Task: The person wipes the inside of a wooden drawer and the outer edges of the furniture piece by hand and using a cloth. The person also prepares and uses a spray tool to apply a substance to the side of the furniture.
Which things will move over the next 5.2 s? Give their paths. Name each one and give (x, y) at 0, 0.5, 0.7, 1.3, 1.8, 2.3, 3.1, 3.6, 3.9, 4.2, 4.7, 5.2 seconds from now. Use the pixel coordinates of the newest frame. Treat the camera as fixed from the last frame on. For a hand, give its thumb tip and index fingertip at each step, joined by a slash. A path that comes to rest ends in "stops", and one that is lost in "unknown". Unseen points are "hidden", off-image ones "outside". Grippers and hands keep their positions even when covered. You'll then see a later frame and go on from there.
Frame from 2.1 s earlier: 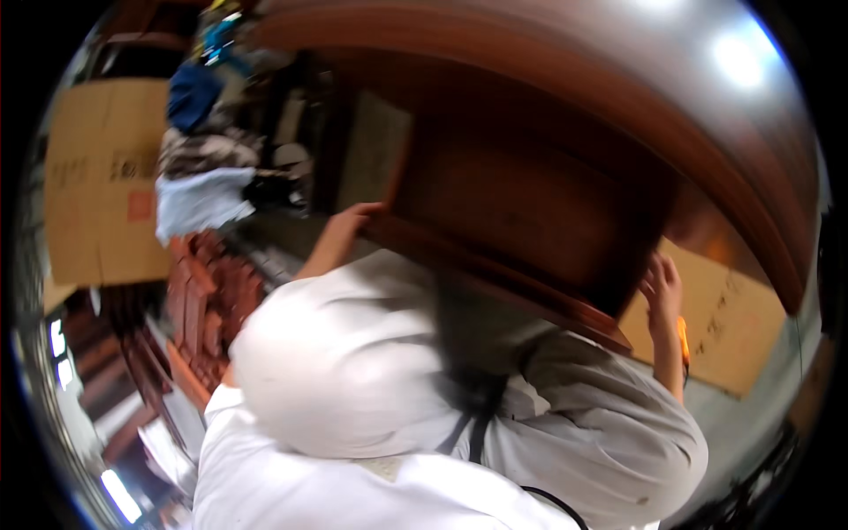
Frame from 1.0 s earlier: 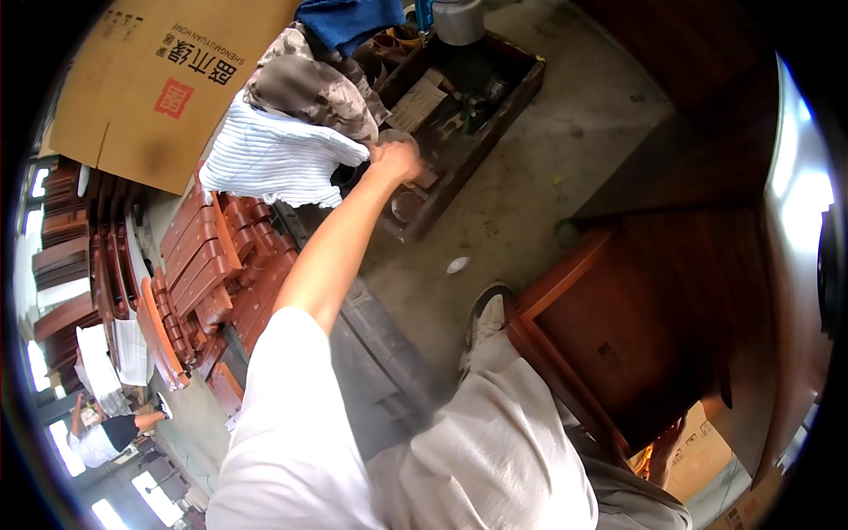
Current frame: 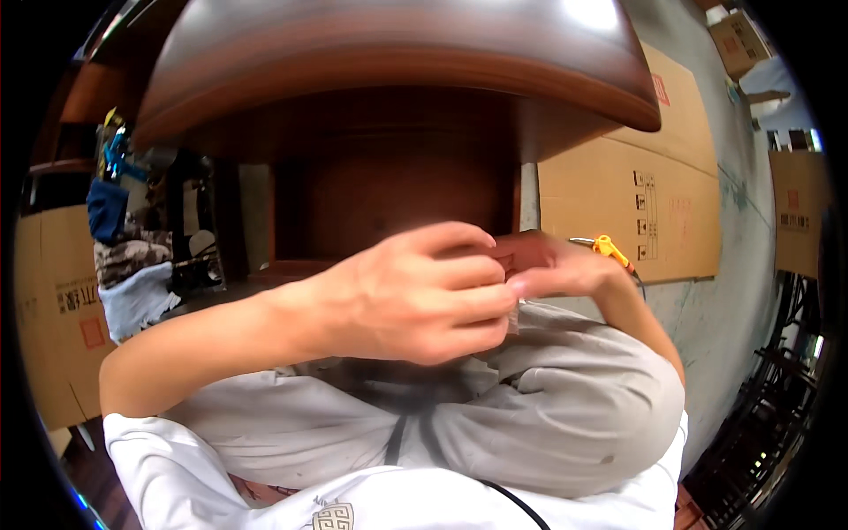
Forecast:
thin brown rectangular scraper card: (513, 305) (558, 237) (547, 237) (543, 230) (539, 228) (539, 202) (542, 210) (538, 215) (538, 208) stops
left hand: (467, 316)/(496, 315) (417, 307)/(446, 269) (413, 313)/(443, 274) (426, 324)/(454, 281) (420, 313)/(451, 273) (419, 325)/(443, 283) (464, 227)/(445, 174) stops
right hand: (503, 295)/(464, 261) (550, 231)/(548, 231) (532, 223)/(534, 231) (527, 220)/(531, 229) (521, 217)/(530, 228) (519, 197)/(531, 210) (522, 209)/(532, 221) (517, 217)/(531, 225) (519, 210)/(537, 221) (518, 204)/(533, 215) (521, 202)/(530, 213) (516, 207)/(528, 216)

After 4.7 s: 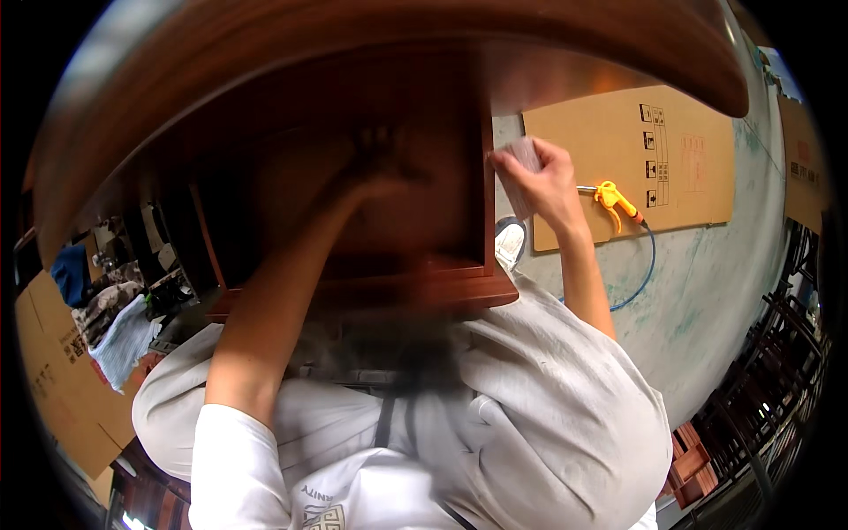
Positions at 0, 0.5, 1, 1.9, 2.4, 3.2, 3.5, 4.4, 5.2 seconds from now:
thin brown rectangular scraper card: (517, 170) (516, 168) (517, 177) (565, 178) (524, 194) (513, 189) (515, 197) (518, 156) (515, 156)
left hand: (426, 191)/(400, 127) (431, 188)/(401, 127) (424, 183)/(397, 122) (465, 216)/(486, 170) (327, 168)/(327, 144) (324, 166)/(326, 136) (326, 164)/(327, 135) (320, 170)/(324, 139) (324, 174)/(325, 141)
right hand: (495, 156)/(509, 167) (489, 164)/(507, 171) (492, 166)/(511, 176) (563, 149)/(553, 149) (499, 188)/(509, 198) (491, 174)/(509, 179) (488, 188)/(509, 192) (497, 153)/(506, 158) (488, 156)/(508, 154)

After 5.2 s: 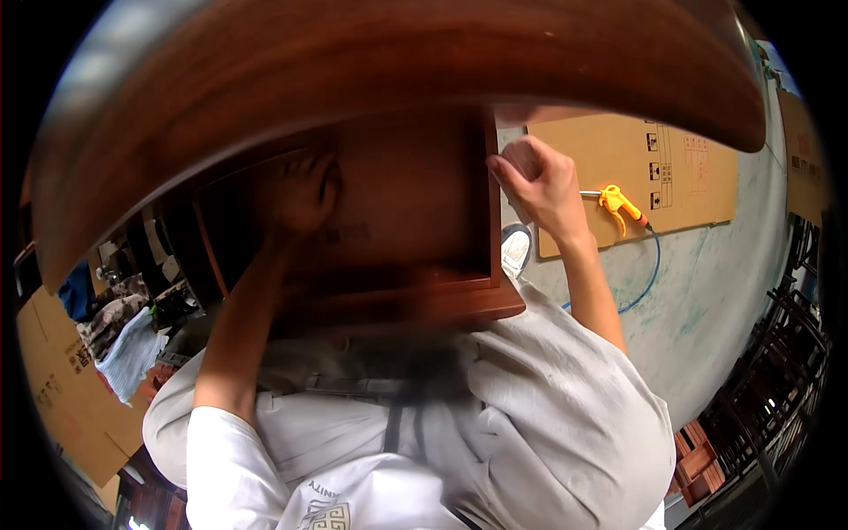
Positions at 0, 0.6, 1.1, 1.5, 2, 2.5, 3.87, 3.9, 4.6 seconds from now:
thin brown rectangular scraper card: (519, 164) (560, 169) (539, 203) (517, 190) (521, 175) (521, 174) (542, 219) (535, 218) (514, 212)
left hand: (327, 185)/(327, 151) (447, 241)/(494, 230) (380, 175)/(381, 151) (378, 181)/(374, 151) (383, 181)/(382, 148) (384, 181)/(383, 146) (380, 178)/(382, 143) stops
right hand: (492, 165)/(512, 163) (547, 141)/(548, 144) (517, 191)/(518, 194) (495, 185)/(505, 192) (495, 169)/(512, 181) (494, 170)/(510, 182) (546, 212)/(536, 204) (540, 210)/(531, 205) (506, 193)/(514, 199)

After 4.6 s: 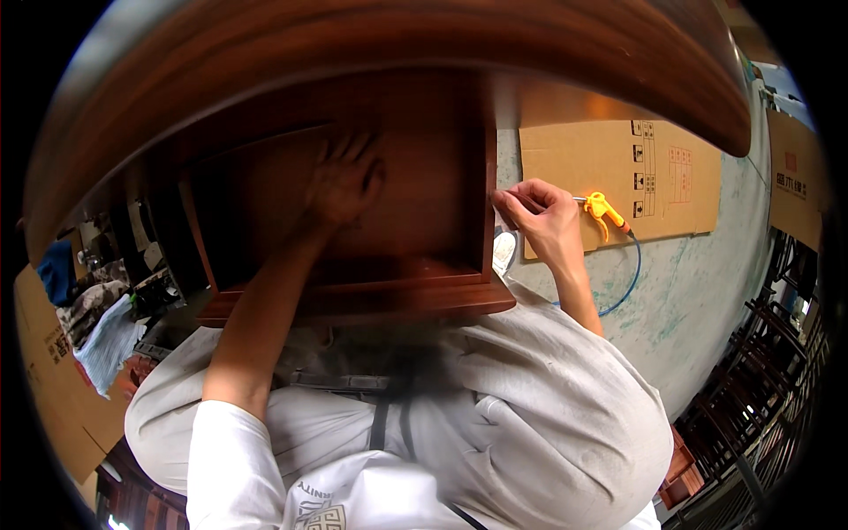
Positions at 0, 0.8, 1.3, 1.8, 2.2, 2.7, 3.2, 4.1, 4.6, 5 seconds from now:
thin brown rectangular scraper card: (506, 212) (500, 204) (499, 187) (502, 183) (503, 208) (503, 224) (502, 211) (530, 271) (545, 242) (562, 224)
left hand: (375, 171)/(380, 133) (377, 175)/(380, 138) (373, 177)/(377, 137) (374, 173)/(383, 134) (373, 173)/(376, 138) (374, 179)/(376, 143) (376, 179)/(377, 144) (406, 193)/(421, 148) (429, 257)/(462, 249) (566, 247)/(564, 233)
right hand: (499, 193)/(507, 199) (495, 190)/(507, 197) (497, 173)/(509, 179) (503, 167)/(510, 173) (500, 188)/(512, 194) (498, 202)/(510, 206) (500, 186)/(511, 192) (533, 259)/(533, 259) (547, 233)/(549, 226) (578, 244)/(575, 234)

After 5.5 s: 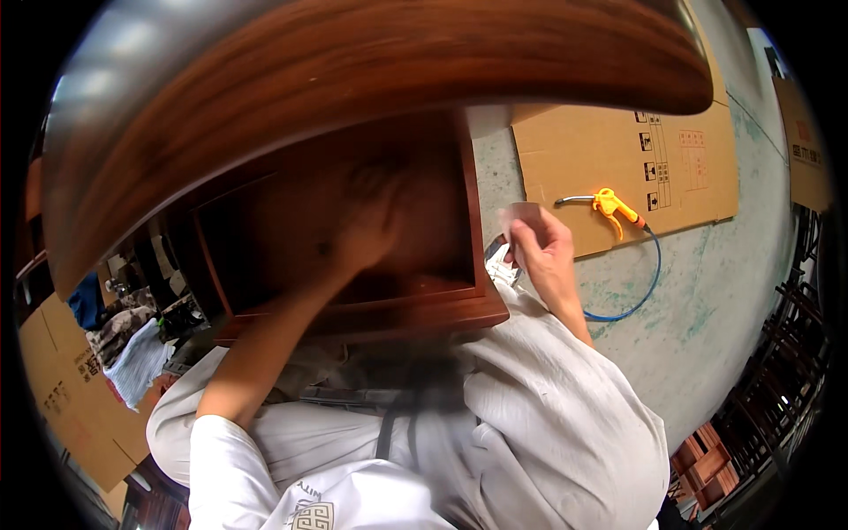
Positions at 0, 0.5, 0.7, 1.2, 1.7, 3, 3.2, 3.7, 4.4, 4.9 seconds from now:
thin brown rectangular scraper card: (521, 227) (505, 204) (504, 192) (505, 182) (503, 208) (509, 195) (503, 207) (514, 225) (518, 162) (549, 227)
left hand: (402, 203)/(408, 174) (381, 205)/(386, 169) (378, 205)/(381, 171) (381, 205)/(384, 170) (377, 197)/(387, 157) (377, 197)/(386, 158) stops
right hand: (513, 220)/(503, 219) (482, 198)/(491, 202) (483, 186)/(493, 192) (483, 174)/(498, 184) (484, 196)/(492, 205) (487, 192)/(500, 196) (481, 205)/(495, 207) (494, 219)/(508, 226) (504, 148)/(509, 146) (551, 218)/(542, 205)

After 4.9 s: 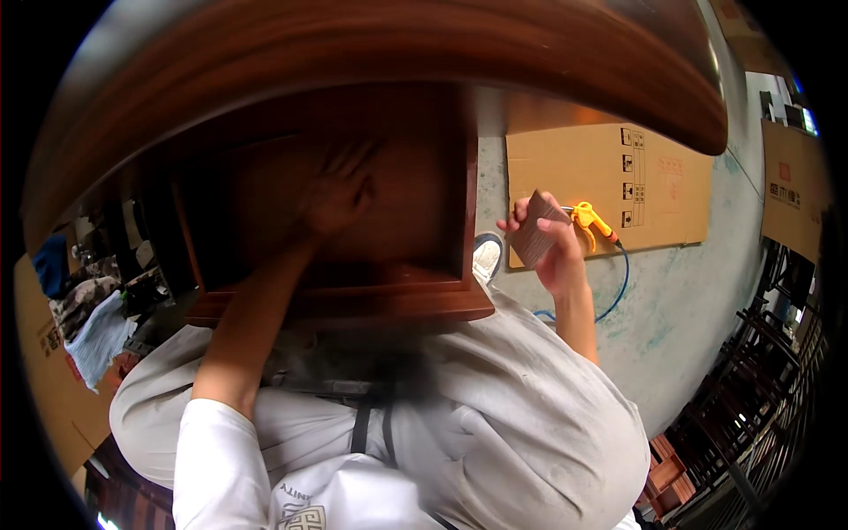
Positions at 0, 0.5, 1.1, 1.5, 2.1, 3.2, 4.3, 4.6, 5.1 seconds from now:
thin brown rectangular scraper card: (538, 229) (482, 216) (482, 213) (522, 213) (503, 204) (498, 186) (143, 285) hidden hidden
left hand: (361, 188)/(377, 150) (366, 186)/(378, 149) (367, 188)/(376, 159) (367, 188)/(380, 150) (365, 186)/(380, 147) (365, 188)/(377, 152) (145, 304)/(143, 298) (154, 248)/(131, 235) (163, 220)/(157, 205)
right hand: (542, 221)/(533, 208) (486, 228)/(473, 201) (485, 224)/(474, 196) (542, 193)/(510, 184) (482, 198)/(483, 204) (475, 186)/(490, 200) (369, 342)/(333, 276) (430, 282)/(395, 226) (409, 277)/(381, 220)

